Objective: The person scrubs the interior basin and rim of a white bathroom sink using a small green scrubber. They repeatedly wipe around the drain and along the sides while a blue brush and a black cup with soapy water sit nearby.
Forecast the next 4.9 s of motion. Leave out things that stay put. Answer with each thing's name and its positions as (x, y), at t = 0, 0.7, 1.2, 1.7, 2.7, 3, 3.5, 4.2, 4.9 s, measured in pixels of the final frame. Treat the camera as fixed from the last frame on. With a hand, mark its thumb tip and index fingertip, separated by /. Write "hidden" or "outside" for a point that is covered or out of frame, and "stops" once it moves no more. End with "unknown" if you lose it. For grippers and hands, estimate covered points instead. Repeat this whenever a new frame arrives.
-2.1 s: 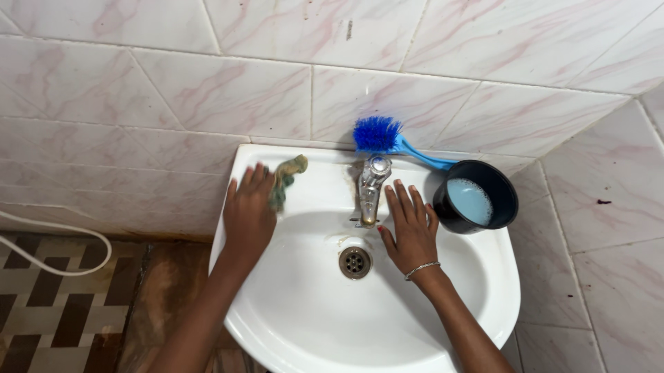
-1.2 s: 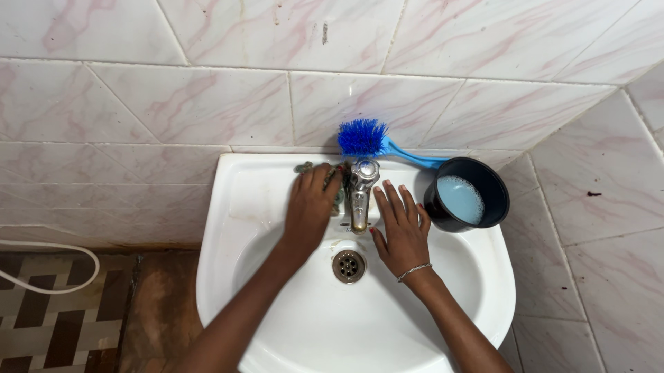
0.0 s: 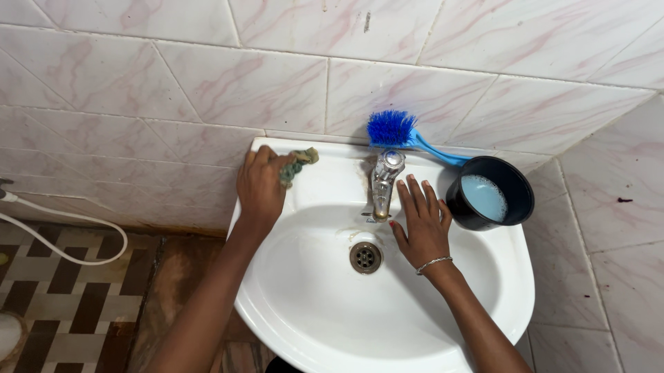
small green scrubber: (293, 166) (311, 181) (317, 174) (300, 207) (314, 207) (343, 182) (331, 168) (288, 167) (293, 185)
left hand: (282, 172)/(292, 155) (316, 213)/(332, 170) (310, 190)/(326, 159) (297, 232)/(307, 196) (304, 224)/(318, 190) (329, 201)/(349, 157) (291, 184)/(282, 147) (274, 169)/(264, 142) (275, 173)/(270, 149)
right hand: (393, 225)/(401, 184) (393, 223)/(403, 184) (394, 224)/(401, 184) (392, 224)/(400, 183) (397, 220)/(412, 186) (384, 233)/(394, 202) (304, 195)/(310, 166) (264, 198)/(264, 175) (293, 239)/(274, 191)

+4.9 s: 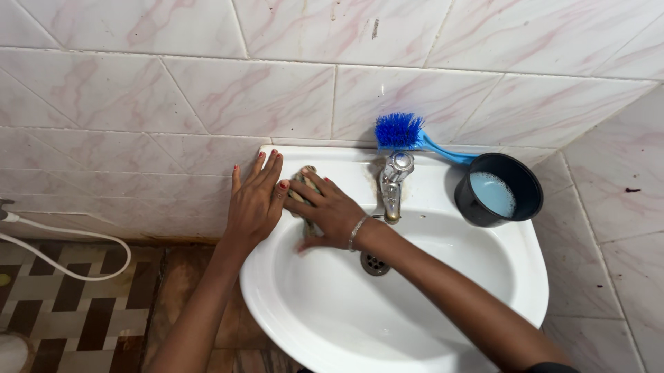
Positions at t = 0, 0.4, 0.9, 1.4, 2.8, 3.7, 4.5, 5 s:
small green scrubber: (303, 191) (326, 181) (326, 165) (344, 166) hidden (326, 305) (377, 277) (301, 298)
right hand: (305, 245)/(284, 197) (336, 180)/(322, 167) (312, 184)/(316, 160) (334, 180)/(343, 163) (275, 208)/(273, 193) (328, 333)/(303, 313) (370, 288)/(366, 263) (313, 299)/(307, 278)

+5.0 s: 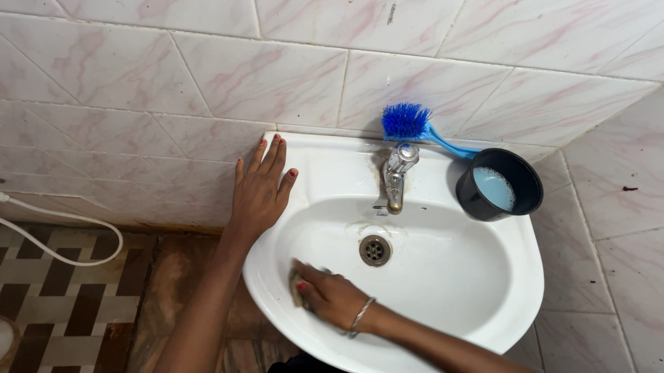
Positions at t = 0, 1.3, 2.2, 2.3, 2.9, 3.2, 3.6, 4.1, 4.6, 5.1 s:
small green scrubber: (300, 288) (333, 252) (295, 277) (308, 285) (314, 276) (374, 293) (335, 284) (353, 242) (387, 279) (311, 291)
left hand: (294, 170)/(280, 141) (296, 172)/(281, 142) (295, 172)/(278, 142) (295, 171)/(279, 141) (302, 174)/(278, 143) (306, 174)/(280, 142) stops
right hand: (312, 290)/(306, 269) (319, 266)/(326, 245) (301, 291)/(294, 265) (313, 297)/(301, 268) (313, 297)/(308, 277) (381, 313)/(367, 294) (332, 305)/(329, 283) (351, 270)/(350, 238) (394, 296)/(380, 287) (321, 310)/(306, 285)

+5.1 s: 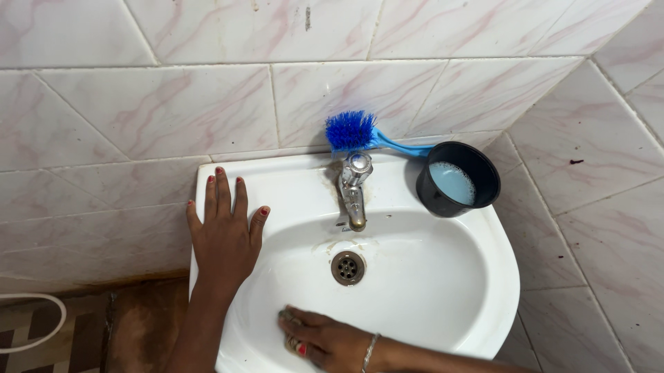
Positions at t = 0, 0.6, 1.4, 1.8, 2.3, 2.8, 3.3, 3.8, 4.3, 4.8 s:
small green scrubber: (292, 331) (397, 258) (285, 347) (304, 278) (276, 293) (287, 335) (318, 316) (322, 281) (346, 310) (262, 334)
right hand: (305, 350)/(285, 324) (397, 291)/(393, 253) (296, 368)/(270, 329) (306, 297)/(299, 260) (277, 313)/(262, 278) (302, 350)/(280, 317) (323, 342)/(311, 319) (330, 308)/(317, 273) (344, 330)/(335, 322) (283, 352)/(259, 324)

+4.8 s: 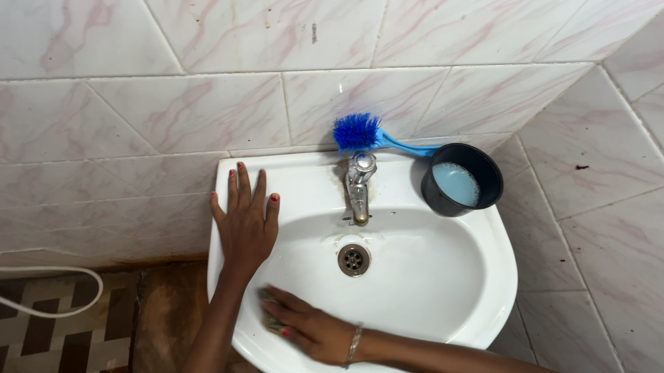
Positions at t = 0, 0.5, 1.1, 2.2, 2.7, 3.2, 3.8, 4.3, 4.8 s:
small green scrubber: (272, 315) (284, 239) (401, 255) (319, 304) (344, 292) (324, 278) (345, 316) (375, 262) (379, 303)
right hand: (290, 333)/(270, 307) (306, 256)/(277, 248) (409, 282)/(393, 253) (330, 322)/(318, 303) (346, 310)/(339, 290) (328, 296)/(314, 275) (341, 332)/(337, 326) (373, 288)/(369, 258) (390, 323)/(371, 310)

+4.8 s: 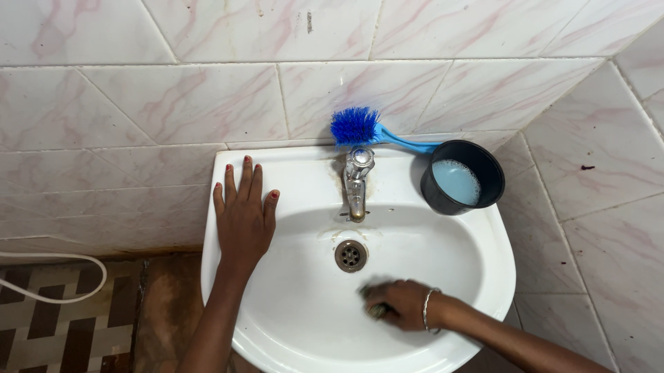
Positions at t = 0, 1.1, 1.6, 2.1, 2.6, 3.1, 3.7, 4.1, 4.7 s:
small green scrubber: (373, 300) (357, 285) (338, 316) (297, 300) (387, 280) (292, 304) (384, 272) (290, 295) (280, 297)
right hand: (385, 321)/(366, 307) (353, 310)/(349, 285) (341, 335)/(327, 315) (298, 324)/(293, 294) (391, 296)/(382, 274) (298, 320)/(289, 292) (385, 296)/(379, 272) (298, 310)/(284, 287) (288, 318)/(277, 284)

